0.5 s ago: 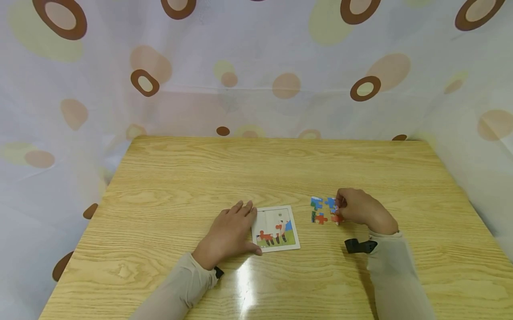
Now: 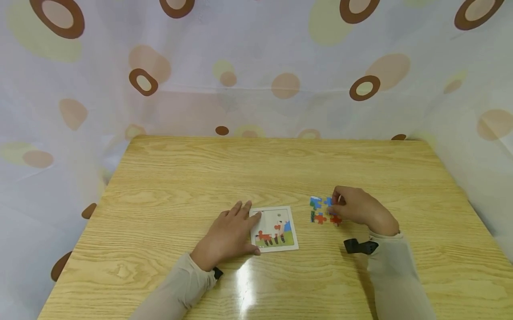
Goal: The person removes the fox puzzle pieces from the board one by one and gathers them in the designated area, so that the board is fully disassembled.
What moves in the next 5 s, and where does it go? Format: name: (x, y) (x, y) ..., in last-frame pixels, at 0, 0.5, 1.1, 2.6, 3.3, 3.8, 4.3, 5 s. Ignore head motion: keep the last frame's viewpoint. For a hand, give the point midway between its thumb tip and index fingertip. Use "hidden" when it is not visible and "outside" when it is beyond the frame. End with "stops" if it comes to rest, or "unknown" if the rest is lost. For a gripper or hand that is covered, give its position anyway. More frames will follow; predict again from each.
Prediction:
white square puzzle board: (273, 229) (260, 221) stops
fox chest puzzle piece with blue edge: (283, 227) (283, 227) (283, 227) (272, 215) (271, 215) (286, 211) (312, 211) (348, 212)
left hand: (266, 229) (255, 222) (261, 218) (266, 227) stops
right hand: (332, 206) (321, 205) (303, 205) (277, 215) (276, 211) (290, 209) (316, 206) (351, 205)

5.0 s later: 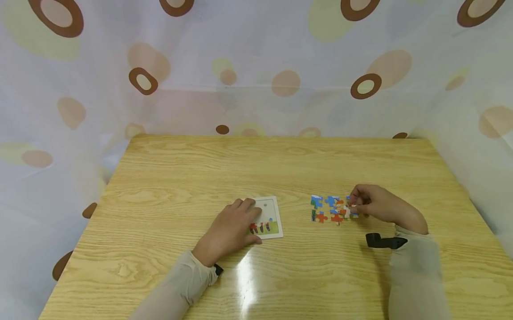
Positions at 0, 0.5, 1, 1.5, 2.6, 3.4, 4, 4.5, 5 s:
left hand: (267, 225) (266, 226) (266, 226) (267, 226) (251, 220) (263, 224) unknown
right hand: (352, 204) (356, 206) (357, 209) (357, 210) (291, 208) (263, 224) (261, 224) (262, 225) (267, 226)

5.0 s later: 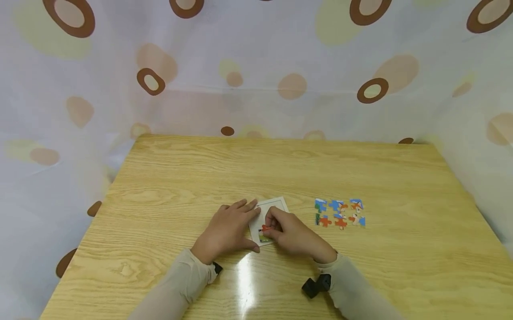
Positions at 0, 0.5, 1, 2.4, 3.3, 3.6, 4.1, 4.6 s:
green corner puzzle piece with fox tail: (265, 233) (295, 236) (316, 239) hidden (323, 234) stops
right hand: (271, 229) (298, 231) (320, 233) (285, 225) (277, 226) stops

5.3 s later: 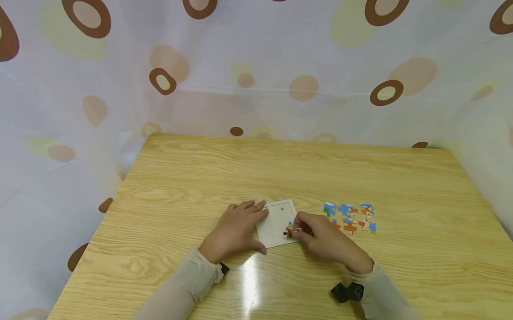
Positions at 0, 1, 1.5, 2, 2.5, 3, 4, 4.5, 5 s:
fox legs puzzle piece: (292, 231) (339, 240) (350, 242) (350, 243) (349, 243) (352, 244) (358, 244) stops
right hand: (298, 231) (344, 234) (355, 238) (356, 240) (354, 237) (336, 227) (296, 224) stops

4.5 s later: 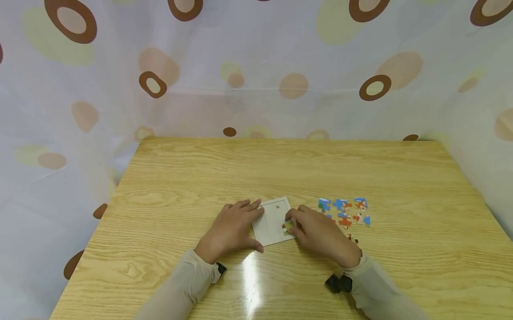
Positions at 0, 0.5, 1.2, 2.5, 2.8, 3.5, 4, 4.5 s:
green corner puzzle piece with blue tab: (288, 226) (287, 224) (286, 223) (331, 224) (350, 224) (374, 226) (371, 235) hidden
right hand: (292, 224) (290, 224) (290, 223) (327, 228) (344, 227) (369, 225) (368, 231) unknown

